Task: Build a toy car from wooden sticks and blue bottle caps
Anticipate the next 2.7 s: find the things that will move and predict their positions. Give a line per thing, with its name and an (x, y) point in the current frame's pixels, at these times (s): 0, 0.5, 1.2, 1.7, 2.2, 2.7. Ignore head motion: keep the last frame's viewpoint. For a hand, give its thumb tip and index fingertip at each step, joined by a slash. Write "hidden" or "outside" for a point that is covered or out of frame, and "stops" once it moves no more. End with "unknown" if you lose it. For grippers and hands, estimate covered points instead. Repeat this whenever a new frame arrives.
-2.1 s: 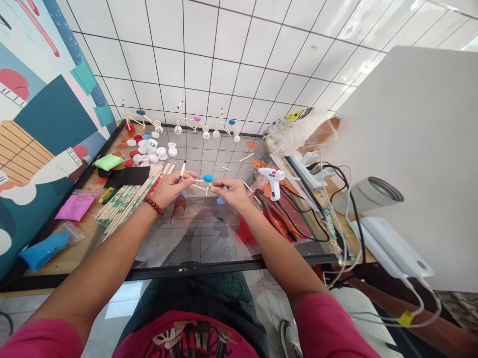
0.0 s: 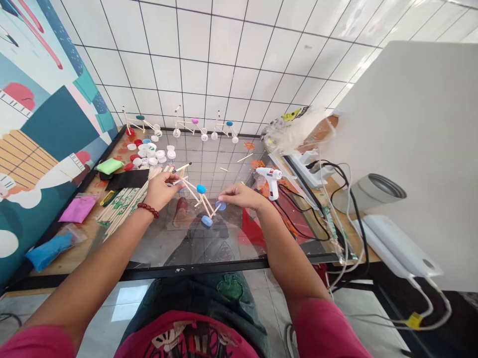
wooden stick toy vehicle with blue seat and blue cap wheels: (199, 193) (204, 193) (211, 192) stops
left hand: (184, 185)/(179, 181) (201, 179)/(193, 179) (216, 180)/(213, 169) (196, 227)/(190, 207) (194, 220)/(195, 213) (196, 220)/(196, 215)
right hand: (216, 201)/(218, 205) (212, 195)/(210, 195) (219, 181)/(221, 182) (226, 184)/(230, 185) (204, 211)/(206, 209) (197, 212)/(203, 216)

